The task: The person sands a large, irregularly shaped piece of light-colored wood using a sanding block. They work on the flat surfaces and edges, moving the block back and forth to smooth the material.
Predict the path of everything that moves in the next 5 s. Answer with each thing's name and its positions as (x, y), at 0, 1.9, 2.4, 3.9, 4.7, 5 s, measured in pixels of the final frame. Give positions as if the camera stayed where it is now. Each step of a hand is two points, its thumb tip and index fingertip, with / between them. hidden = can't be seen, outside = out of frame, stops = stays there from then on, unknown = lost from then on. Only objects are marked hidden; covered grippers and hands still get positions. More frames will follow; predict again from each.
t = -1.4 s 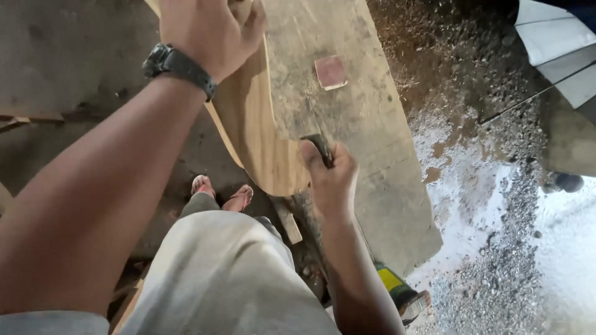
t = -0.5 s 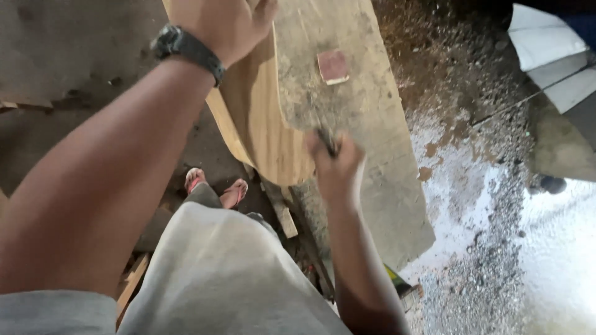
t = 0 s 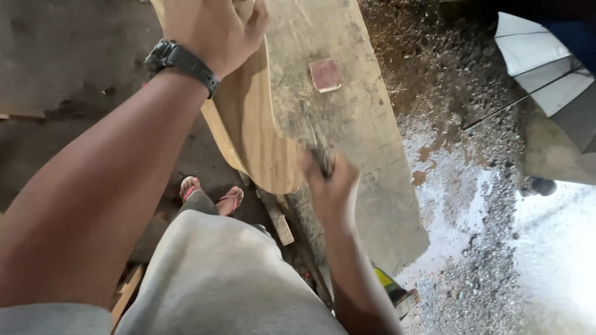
dark sanding block: (320, 160) (290, 186) (271, 156) (293, 176) (258, 150) (250, 131)
large shaped light wood piece: (240, 70) (241, 67) (240, 51) (237, 33) (221, 14) outside
left hand: outside/(229, 18) (259, 1)/(241, 5) outside outside outside outside
right hand: (302, 159)/(317, 181) (283, 193)/(307, 213) (260, 156)/(290, 182) (283, 184)/(313, 177) (248, 152)/(264, 152) (237, 121)/(264, 157)

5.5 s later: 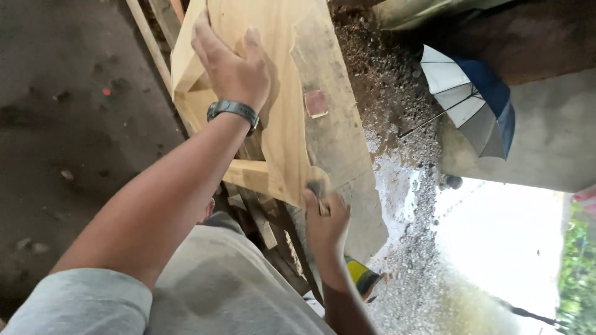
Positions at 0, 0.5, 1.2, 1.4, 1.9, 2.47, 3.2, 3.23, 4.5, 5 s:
dark sanding block: (317, 191) (317, 157) (316, 189) (305, 132) (292, 125) (297, 177) (280, 77) (284, 85) (310, 105) (299, 75)
large shaped light wood piece: (275, 58) (280, 63) (273, 57) (277, 58) (272, 57) (268, 52) (264, 46) (266, 48) (275, 29) (276, 24)
left hand: (248, 30)/(204, 10) (249, 28)/(201, 17) (247, 31)/(204, 10) (248, 29)/(206, 9) (249, 28)/(203, 9) (248, 28)/(205, 8) (251, 23)/(215, 13) (252, 17)/outside outside outside
right hand: (306, 193)/(319, 212) (320, 153)/(328, 182) (305, 193)/(315, 210) (297, 133)/(316, 155) (285, 123)/(297, 141) (285, 175)/(301, 186) (271, 80)/(292, 98) (276, 86)/(295, 95) (304, 104)/(322, 122) (292, 74)/(307, 87)

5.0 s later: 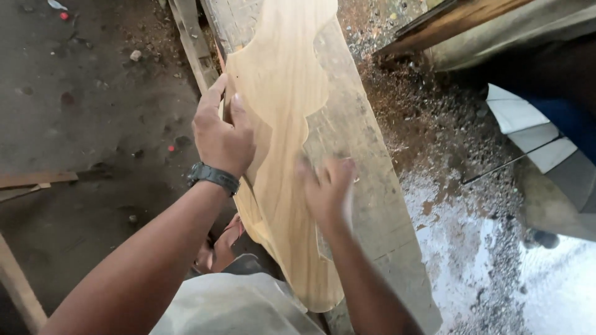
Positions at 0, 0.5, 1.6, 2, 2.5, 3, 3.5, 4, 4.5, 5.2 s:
dark sanding block: (307, 166) (302, 140) (306, 151) (307, 142) (291, 104) (295, 93) (296, 90) (300, 103) (300, 122) (315, 206)
large shaped light wood piece: (277, 126) (273, 131) (271, 134) (273, 137) (267, 133) (262, 131) (264, 129) (264, 133) stops
left hand: (234, 97)/(226, 75) (231, 100)/(223, 78) (224, 100)/(225, 81) (223, 100)/(219, 79) (226, 98)/(227, 78) (221, 100)/(223, 79) (219, 100)/(223, 79) (219, 101)/(223, 78) (217, 102)/(227, 88) (218, 101)/(222, 100)
right hand: (299, 166)/(315, 177) (295, 144)/(311, 152) (304, 152)/(330, 176) (304, 145)/(317, 161) (285, 106)/(310, 124) (290, 95)/(317, 112) (290, 92)/(314, 111) (295, 104)/(313, 124) (293, 123)/(322, 145) (309, 199)/(329, 224)

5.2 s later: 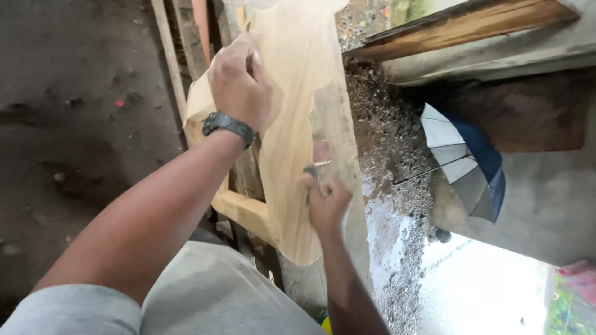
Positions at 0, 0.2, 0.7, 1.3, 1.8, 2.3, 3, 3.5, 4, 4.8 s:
dark sanding block: (311, 174) (311, 97) (304, 75) (293, 116) (297, 115) (302, 118) (282, 182) (285, 174) (286, 197) (287, 91)
large shaped light wood piece: (289, 99) (288, 99) (285, 100) (281, 98) (283, 96) (281, 100) (281, 102) (282, 104) (275, 102) (285, 107)
left hand: (250, 56)/(253, 57) (253, 56)/(255, 36) (253, 59)/(256, 37) (242, 50)/(251, 37) (239, 52)/(249, 35) (235, 54)/(248, 33) (237, 57)/(247, 36) (240, 54)/(246, 38) (233, 52)/(244, 38) (245, 52)/(251, 35)
right hand: (307, 167)/(323, 190) (304, 98)/(320, 116) (299, 75)/(317, 98) (314, 119)/(313, 122) (302, 117)/(308, 129) (309, 123)/(310, 119) (275, 175)/(290, 190) (285, 166)/(309, 154) (282, 192)/(296, 207) (285, 101)/(305, 122)

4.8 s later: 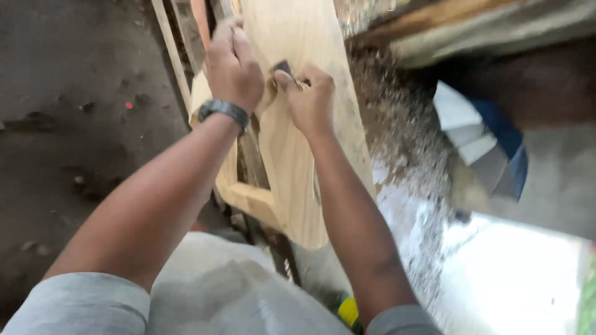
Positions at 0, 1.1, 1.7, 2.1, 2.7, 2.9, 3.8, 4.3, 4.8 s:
dark sanding block: (283, 70) (289, 14) (282, 17) (275, 29) (283, 20) (288, 147) (304, 59) (303, 40) (304, 46)
large shaped light wood piece: (281, 86) (278, 75) (276, 73) (276, 75) (276, 75) (281, 71) (286, 69) (287, 75) (289, 67)
left hand: (233, 31)/(239, 14) (223, 25)/(244, 23) (211, 23)/(242, 19) (210, 21)/(244, 18) (222, 17)/(241, 15) (224, 18)/(241, 18) (226, 19)/(244, 15) (237, 20)/(257, 18) (229, 16)/(246, 14)
right hand: (283, 81)/(305, 101) (290, 30)/(306, 44) (275, 38)/(294, 47) (268, 46)/(291, 56) (275, 37)/(294, 49) (281, 144)/(314, 121) (300, 60)/(318, 83) (300, 45)/(313, 58) (297, 47)/(316, 54)

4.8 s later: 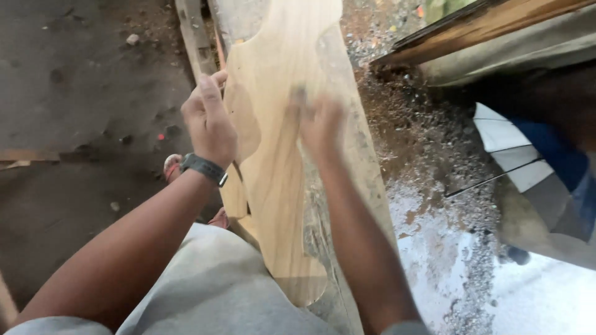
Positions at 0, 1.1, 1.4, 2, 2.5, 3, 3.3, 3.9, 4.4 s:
dark sanding block: (299, 96) (296, 86) (247, 230) (285, 265) (278, 200) (292, 196) (290, 137) (290, 202) (294, 211)
left hand: (203, 79)/(229, 73) (192, 111)/(196, 91) (253, 235)/(248, 226) (254, 262)/(284, 250) (248, 236)/(283, 206) (272, 222)/(294, 196) (272, 172)/(295, 139) (270, 230)/(298, 195) (269, 237)/(295, 203)
right hand: (292, 98)/(312, 103) (297, 97)/(311, 114) (255, 230)/(252, 224) (276, 247)/(288, 263) (299, 257)/(305, 250) (308, 264)/(308, 253) (309, 268)/(309, 257) (323, 268)/(315, 261) (321, 268)/(315, 259)

